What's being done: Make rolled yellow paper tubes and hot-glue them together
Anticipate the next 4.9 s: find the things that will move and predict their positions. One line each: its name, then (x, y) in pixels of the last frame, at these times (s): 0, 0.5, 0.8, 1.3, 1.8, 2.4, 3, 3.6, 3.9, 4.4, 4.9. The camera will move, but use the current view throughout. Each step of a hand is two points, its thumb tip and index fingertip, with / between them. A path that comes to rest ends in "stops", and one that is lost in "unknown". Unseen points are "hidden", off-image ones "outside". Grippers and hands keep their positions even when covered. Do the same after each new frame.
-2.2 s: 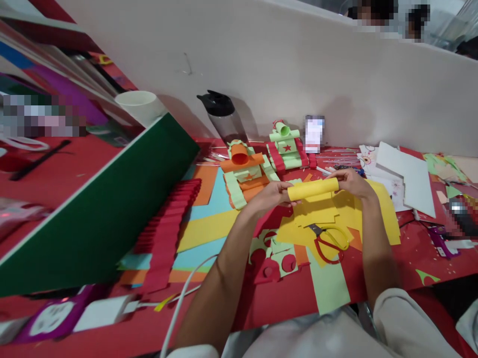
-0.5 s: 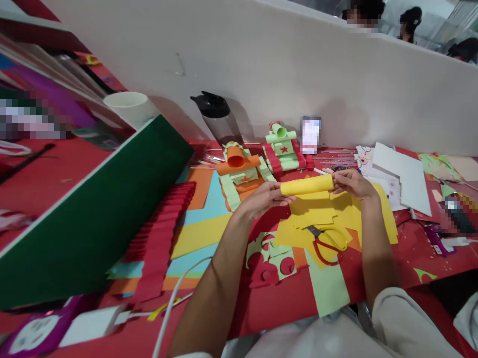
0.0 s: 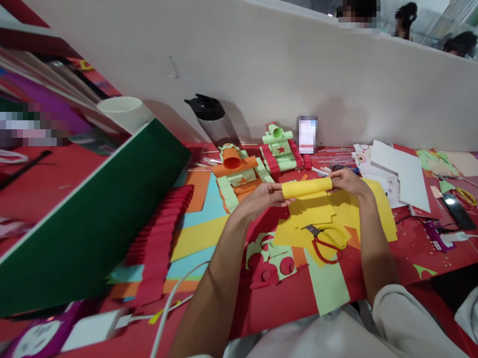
yellow paper sheet for a tube: (307, 187) (308, 189) (310, 190) (315, 205) (315, 202) (308, 193) (316, 176) (314, 184) (314, 179) (316, 179) (319, 172)
left hand: (295, 199)/(294, 195) (297, 199)/(295, 197) (299, 206)/(298, 203) (314, 221)/(318, 209) (324, 219)/(320, 207) (323, 206)/(313, 203) (307, 190)/(304, 182) (308, 198)/(302, 189) (303, 189)/(296, 185) (304, 188)/(294, 185) (299, 174)/(294, 173)
right hand: (323, 187)/(322, 184) (324, 188)/(323, 184) (325, 187)/(323, 184) (326, 200)/(321, 202) (321, 197)/(319, 197) (313, 190)/(312, 188) (333, 173)/(332, 170) (332, 180)/(333, 175) (330, 179)/(333, 173) (331, 181)/(336, 175) (332, 174)/(335, 168)

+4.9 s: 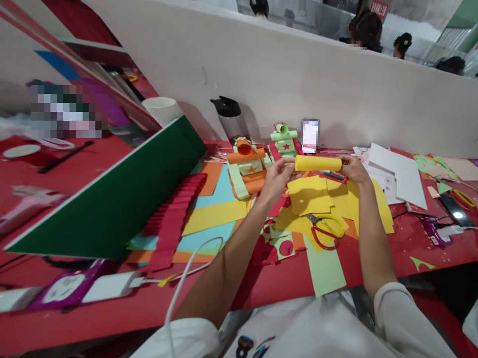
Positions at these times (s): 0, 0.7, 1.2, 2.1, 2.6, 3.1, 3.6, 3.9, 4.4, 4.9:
yellow paper sheet for a tube: (318, 164) (318, 172) (317, 185) (308, 182) (297, 181) (307, 187) stops
left hand: (300, 163)/(296, 163) (301, 183)/(300, 181) (297, 197)/(300, 194) (301, 182)/(313, 170) (279, 172)/(272, 162) (291, 186)/(282, 183) (295, 191)/(291, 186) stops
right hand: (330, 166)/(333, 163) (332, 171)/(335, 166) (335, 176)/(334, 174) (311, 177)/(303, 159) (325, 171)/(319, 149) (322, 194)/(319, 182) (323, 192)/(323, 188) (322, 189)/(322, 187) (326, 186)/(326, 184) (323, 189)/(323, 186)

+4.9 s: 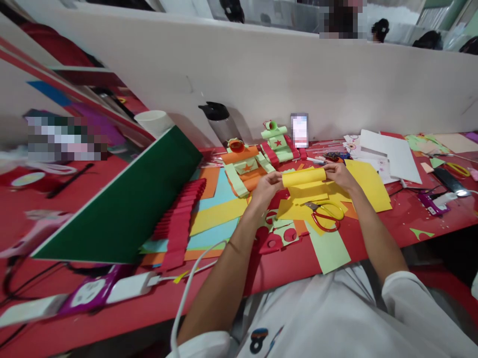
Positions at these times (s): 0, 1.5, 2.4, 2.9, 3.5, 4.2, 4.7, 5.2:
left hand: (290, 182)/(285, 178) (295, 180)/(292, 184) (296, 184)/(291, 182) (294, 181)/(291, 184) (295, 180)/(291, 183) (292, 179)/(291, 182) (291, 179)/(290, 182) (296, 194)/(297, 192)

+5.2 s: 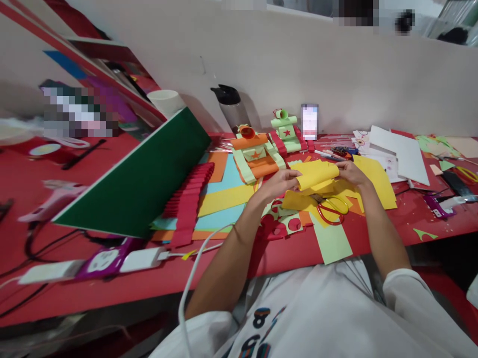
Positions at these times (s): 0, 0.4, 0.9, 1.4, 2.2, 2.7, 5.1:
yellow paper sheet for a tube: (317, 176) (319, 183) (303, 164) (292, 154) (281, 146) (290, 152) hidden
flat yellow paper piece: (308, 169) (308, 169) (308, 169) (316, 178) (318, 158) (311, 175) (304, 169)
left hand: (302, 186)/(304, 184) (300, 197)/(302, 197) (297, 181)/(299, 178) (291, 173)/(292, 167) (280, 167)/(282, 161) (288, 170)/(289, 165) unknown
right hand: (329, 175)/(328, 173) (329, 176)/(326, 174) (326, 167)/(327, 168) (332, 173)/(331, 171) (332, 163)/(333, 158) (323, 177)/(324, 166) (313, 185)/(304, 186)

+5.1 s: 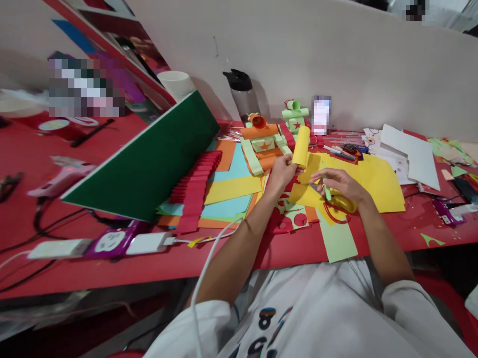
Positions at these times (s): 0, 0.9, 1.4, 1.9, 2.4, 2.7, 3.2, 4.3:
light green pen: (327, 191) (316, 183) (314, 182) (312, 183) (311, 183) (311, 183) (310, 183) (324, 168)
right hand: (323, 181)/(314, 182) (309, 181)/(305, 177) (307, 180)/(307, 178) (305, 180)/(305, 177) (305, 180)/(304, 178) (305, 179)/(305, 177) (304, 180)/(304, 178) (313, 173)/(309, 166)

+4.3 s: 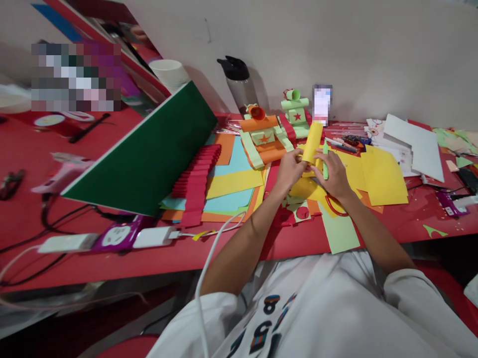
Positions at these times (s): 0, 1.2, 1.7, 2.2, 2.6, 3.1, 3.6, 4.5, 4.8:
yellow paper sheet for a tube: (312, 144) (325, 152) (324, 164) (324, 165) (324, 164) (324, 164) (325, 166) (328, 168) (349, 148)
light green pen: (326, 160) (356, 156) (349, 159) (333, 172) (334, 172) (349, 163) (352, 159) (361, 158) (384, 152)
left hand: (308, 163)/(313, 155) (313, 163)/(310, 156) (312, 171)/(309, 167) (312, 173)/(306, 171) (312, 173)/(306, 170) (311, 167)/(306, 169) unknown
right hand: (315, 166)/(311, 159) (344, 158)/(351, 155) (339, 156)/(333, 161) (323, 178)/(324, 178) (323, 178)/(324, 180) (336, 160)/(335, 163) (341, 154)/(341, 155) (347, 159)/(350, 155) (369, 148)/(372, 144)

